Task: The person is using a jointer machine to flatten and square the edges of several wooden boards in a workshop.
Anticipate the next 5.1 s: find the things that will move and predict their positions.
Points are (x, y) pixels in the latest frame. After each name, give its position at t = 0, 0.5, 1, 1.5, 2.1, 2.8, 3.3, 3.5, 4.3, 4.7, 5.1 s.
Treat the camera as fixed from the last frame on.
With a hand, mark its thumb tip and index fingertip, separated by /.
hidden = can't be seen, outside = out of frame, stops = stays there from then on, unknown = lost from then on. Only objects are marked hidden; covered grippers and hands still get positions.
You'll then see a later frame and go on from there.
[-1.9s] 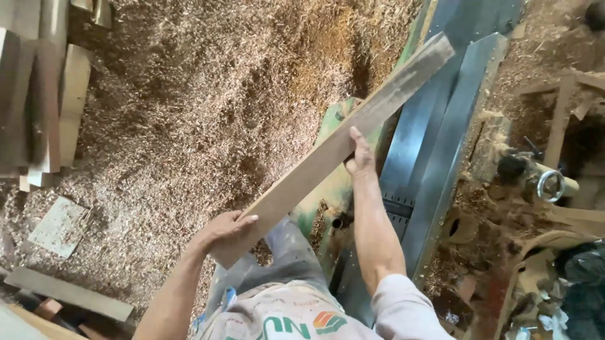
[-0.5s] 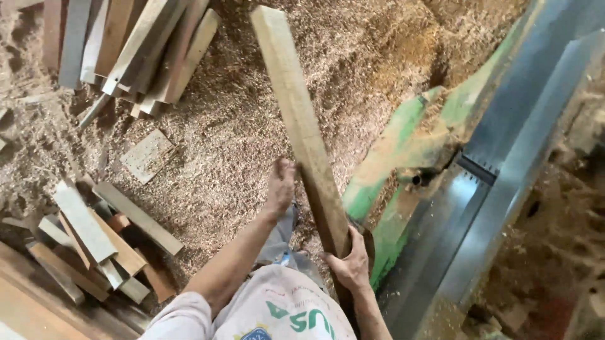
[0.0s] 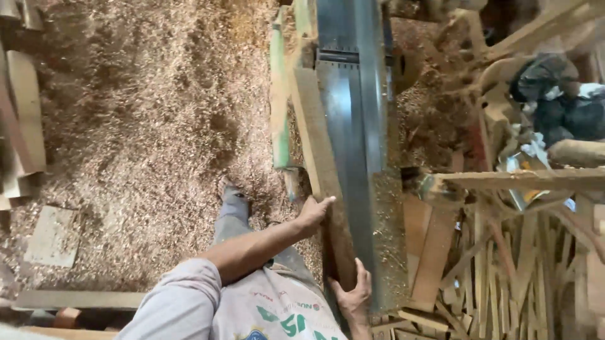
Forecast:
long wooden board: (324, 175) (361, 184) (362, 174) (367, 184) (390, 195) (362, 149) (356, 113) (354, 110) (340, 16) outside outside
left hand: (335, 196)/(326, 199) (368, 213)/(352, 184) (360, 210)/(364, 183) (361, 222)/(360, 191) (385, 200)/(387, 212) (362, 161)/(353, 157) (258, 196)/(253, 198) (217, 249)/(213, 259) (208, 169)/(203, 177) (228, 175)/(223, 182) (223, 165)/(219, 172)
right hand: (331, 279)/(357, 259) (350, 267)/(375, 256) (359, 255)/(387, 243) (362, 325)/(397, 316) outside/(400, 336) (388, 263)/(363, 259) (365, 208)/(372, 207) (349, 179)/(356, 165) (338, 49)/(342, 37) outside outside

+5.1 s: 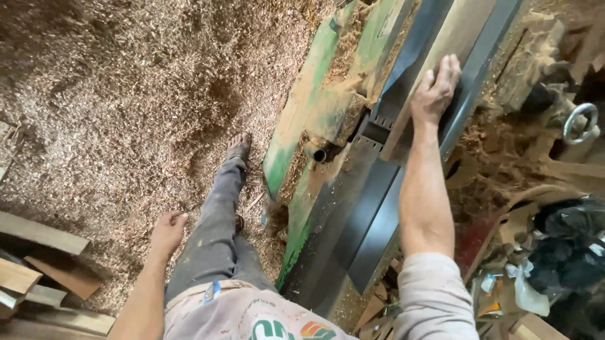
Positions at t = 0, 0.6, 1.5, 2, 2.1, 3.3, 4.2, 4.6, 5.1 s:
long wooden board: (451, 47) (415, 134) (450, 50) (400, 163) (408, 150) outside (392, 152) (333, 268) (335, 338)
left hand: (189, 216)/(183, 215) (195, 228)/(189, 227) (201, 213)/(195, 213) (204, 224)/(198, 222) (204, 221)/(198, 220) (201, 152)/(193, 156) (334, 230)/(320, 222) (341, 293)/(321, 271) outside
right hand: (435, 70)/(447, 56) (378, 185)/(390, 175) (430, 80)/(441, 66) (352, 237)/(363, 228) (365, 212)/(376, 203) outside (340, 229)/(342, 226) outside outside

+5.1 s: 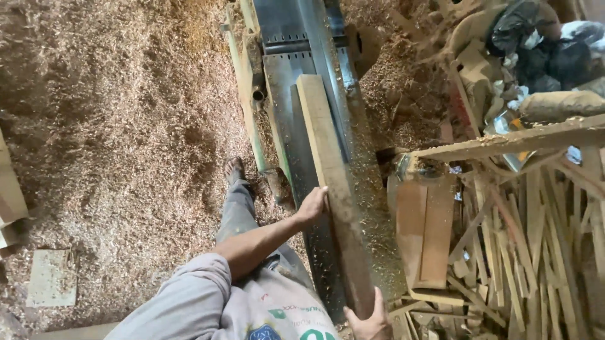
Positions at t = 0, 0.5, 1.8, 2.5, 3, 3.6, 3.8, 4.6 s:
long wooden board: (336, 189) (336, 175) (327, 148) (317, 106) (304, 60) (290, 25) (286, 13) outside
left hand: (326, 185)/(324, 207) (321, 274)/(330, 268) (324, 156)/(332, 136) (311, 116)/(323, 97) (307, 78)/(309, 59) (181, 51)/(170, 42) (164, 128)/(157, 136) (170, 146)/(169, 156)
right hand: (345, 309)/(377, 286) (350, 283)/(380, 266) (340, 237)/(340, 223) (329, 196)/(330, 181) (314, 150)/(316, 136) (299, 104)/(300, 90) (296, 92)/(297, 78) (275, 28)/(274, 14)

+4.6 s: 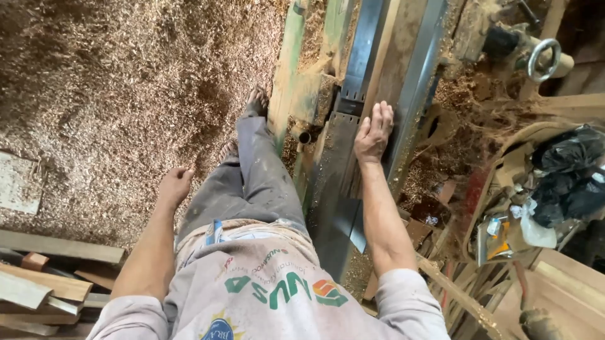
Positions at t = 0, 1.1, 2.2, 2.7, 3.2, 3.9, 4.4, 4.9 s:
long wooden board: (395, 57) outside (308, 1) (167, 90) (97, 227) (252, 240) (334, 283) (349, 262)
left hand: (198, 174)/(191, 175) (204, 93)/(203, 100) (190, 135)/(194, 139) (10, 197)/(43, 179) (36, 221)/(73, 198) (230, 227)/(252, 227) (344, 288)/(324, 272) (356, 271)/(353, 252)
right hand: (368, 117)/(376, 103) outside (340, 15)/(317, 13) (172, 90)/(176, 93) (145, 263)/(135, 230) (275, 308)/(282, 286) outside (321, 331)/(340, 326)

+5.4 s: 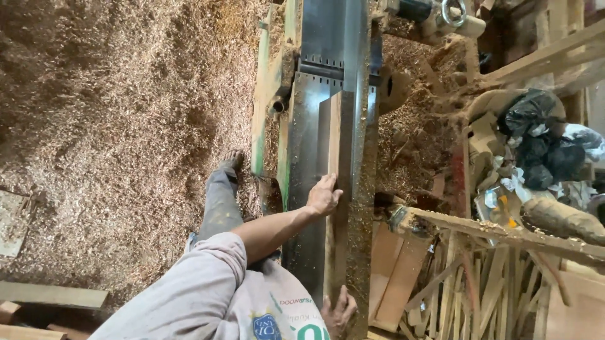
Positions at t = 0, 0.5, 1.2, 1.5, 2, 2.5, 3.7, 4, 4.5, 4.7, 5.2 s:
long wooden board: (337, 194) (340, 167) (338, 97) (335, 52) (334, 28) (331, 103) (331, 120) (329, 95) (335, 44) (339, 19) (337, 21)
left hand: (341, 190)/(335, 174) (344, 166)/(337, 151) (349, 77)/(343, 69) (343, 27)/(335, 10) (243, 83)/(238, 80) (341, 114)/(332, 88) (337, 121)/(334, 96) (338, 72)/(332, 56) (181, 134)/(171, 127) (147, 192)/(138, 190) (202, 146)/(191, 136)
right hand: (329, 295)/(345, 286) (334, 270)/(343, 256) (332, 166)/(341, 150) (336, 104)/(343, 89) (335, 57)/(342, 36) (328, 184)/(338, 168) (324, 210)/(333, 197) (326, 155)/(331, 140) (338, 60)/(340, 49) (344, 37)/(344, 31) (337, 66)/(341, 50)

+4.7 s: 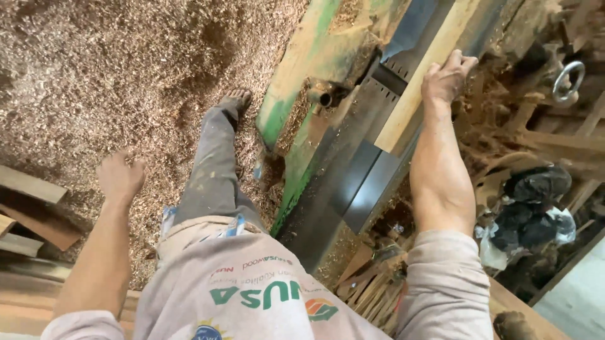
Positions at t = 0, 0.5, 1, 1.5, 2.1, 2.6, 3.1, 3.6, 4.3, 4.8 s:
long wooden board: (452, 42) (450, 47) (374, 183) (348, 225) (382, 171) (408, 117) (442, 51) outside (451, 47) (355, 208)
left hand: (144, 160)/(133, 150) (227, 131)/(217, 116) (380, 184)/(384, 154) (350, 239)/(358, 217) (384, 177)/(394, 150) (430, 101)/(438, 68) (262, 41)/(255, 25) (176, 133)/(173, 138) (374, 39)/(377, 2) (359, 220)/(363, 195)
right hand: (444, 68)/(449, 61) (417, 98)/(433, 85) (326, 259)/(341, 255) (296, 313)/(311, 307) (327, 261)/(342, 254) (359, 201)/(375, 192) (422, 90)/(440, 75) outside (399, 127)/(417, 115) (300, 298)/(315, 293)

